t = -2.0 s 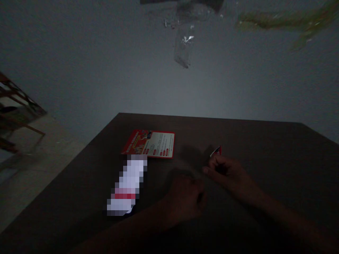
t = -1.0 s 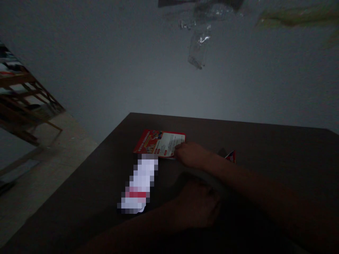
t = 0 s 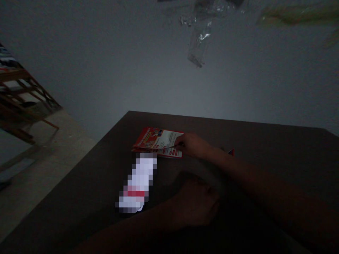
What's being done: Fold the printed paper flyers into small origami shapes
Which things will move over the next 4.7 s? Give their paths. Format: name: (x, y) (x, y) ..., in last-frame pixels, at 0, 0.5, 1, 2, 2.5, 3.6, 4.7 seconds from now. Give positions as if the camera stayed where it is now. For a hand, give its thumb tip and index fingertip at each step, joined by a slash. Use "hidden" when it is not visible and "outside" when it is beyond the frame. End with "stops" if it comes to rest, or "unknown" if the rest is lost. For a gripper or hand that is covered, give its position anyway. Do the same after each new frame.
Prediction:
red and blue printed flyer: (160, 140) (196, 154) (204, 206) (222, 197) (232, 195) (227, 182) (229, 176)
small folded paper origami boat: (231, 153) (231, 153) (228, 163) (206, 149) stops
left hand: (219, 206)/(213, 201) (243, 213)/(253, 185) (230, 242)/(223, 236) (233, 235)/(232, 231) (226, 214)/(232, 209) (200, 194)/(199, 174) (201, 190)/(208, 186)
right hand: (178, 147)/(174, 149) (230, 172)/(227, 174) (233, 179)/(231, 171) (244, 191)/(235, 186) (256, 208)/(242, 202) (236, 188)/(235, 195) (240, 179)/(240, 184)

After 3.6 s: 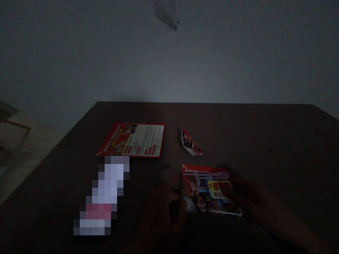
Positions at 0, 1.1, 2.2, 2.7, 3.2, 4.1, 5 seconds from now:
left hand: (179, 202)/(178, 178) (180, 197)/(188, 190) (183, 195)/(187, 190) (184, 193)/(190, 190) (188, 197)/(201, 181) (189, 200)/(201, 183) (190, 200)/(202, 183)
right hand: (220, 190)/(220, 195) (225, 179)/(226, 181) (226, 184)/(224, 186) (228, 185)/(226, 187) (226, 183)/(226, 186) (227, 182)/(233, 191) (227, 181)/(232, 190)

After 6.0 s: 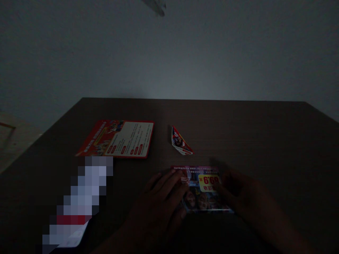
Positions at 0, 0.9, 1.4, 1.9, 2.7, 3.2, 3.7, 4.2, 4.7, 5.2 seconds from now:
red and blue printed flyer: (199, 189) (199, 191) (198, 191) (194, 191) (192, 191) (197, 191) stops
left hand: (178, 207)/(191, 186) (179, 208)/(190, 186) (180, 207)/(191, 186) (183, 206)/(191, 186) (180, 212)/(186, 189) (167, 208)/(179, 185) (162, 206)/(180, 185) (184, 219)/(191, 187) (183, 200)/(189, 184) (198, 227)/(192, 192)
right hand: (217, 182)/(221, 190) (201, 184)/(201, 179) (202, 200)/(195, 181) (198, 210)/(188, 176) (201, 213)/(191, 179) (219, 211)/(202, 176) (240, 209)/(219, 187) (231, 227)/(213, 181) (227, 220)/(211, 183) (221, 207)/(209, 183)

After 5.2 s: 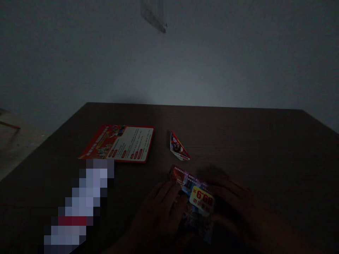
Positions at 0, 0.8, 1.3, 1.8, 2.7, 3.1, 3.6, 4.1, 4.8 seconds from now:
red and blue printed flyer: (193, 198) (187, 199) (186, 201) (190, 196) (192, 190) stops
left hand: (193, 233)/(188, 198) (190, 239)/(188, 209) (181, 230)/(183, 214) (173, 208)/(179, 204) (171, 201)/(173, 179) (186, 220)/(189, 194) (192, 239)/(191, 195) stops
right hand: (215, 214)/(205, 189) (217, 231)/(199, 201) (215, 217)/(199, 211) (220, 215)/(208, 210) (207, 189)/(210, 194) (206, 189)/(205, 188) (204, 187)/(210, 182) (203, 188)/(210, 189) (204, 187)/(210, 192)

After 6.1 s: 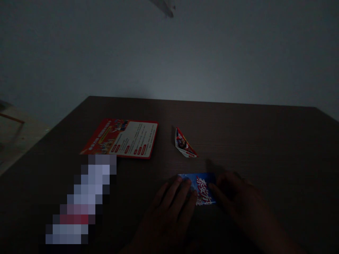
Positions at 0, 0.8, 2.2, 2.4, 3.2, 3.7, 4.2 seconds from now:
left hand: (195, 238)/(197, 194) (196, 237)/(198, 195) (197, 239)/(197, 195) (198, 242)/(197, 196) (187, 238)/(201, 203) (169, 232)/(182, 206) (177, 207)/(186, 185)
right hand: (211, 186)/(215, 189) (210, 185)/(215, 187) (214, 216)/(210, 218) (242, 218)/(231, 212) (220, 218)/(207, 205) (218, 218)/(206, 210) (217, 210)/(206, 202)

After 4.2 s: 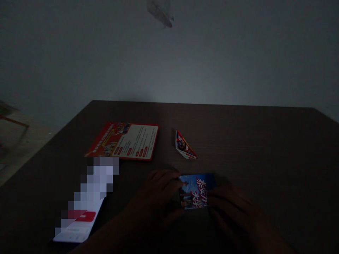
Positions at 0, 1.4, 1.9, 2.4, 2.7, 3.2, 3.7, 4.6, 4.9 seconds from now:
red and blue printed flyer: (197, 191) (204, 191) (206, 193) (206, 211) (210, 204) (209, 199) (207, 193) (208, 191) (208, 191)
left hand: (178, 207)/(186, 185) (180, 213)/(191, 204) (172, 201)/(189, 191) (181, 217)/(202, 202) (181, 213)/(197, 202) (181, 211)/(195, 200) (182, 209)/(195, 197) (205, 232)/(209, 209) (204, 231)/(208, 207)
right hand: (216, 209)/(206, 202) (234, 196)/(236, 183) (242, 207)/(231, 200) (215, 224)/(203, 212) (210, 226)/(200, 207) (209, 221)/(198, 208) (217, 211)/(212, 216) (215, 201)/(214, 211) (216, 200)/(213, 203)

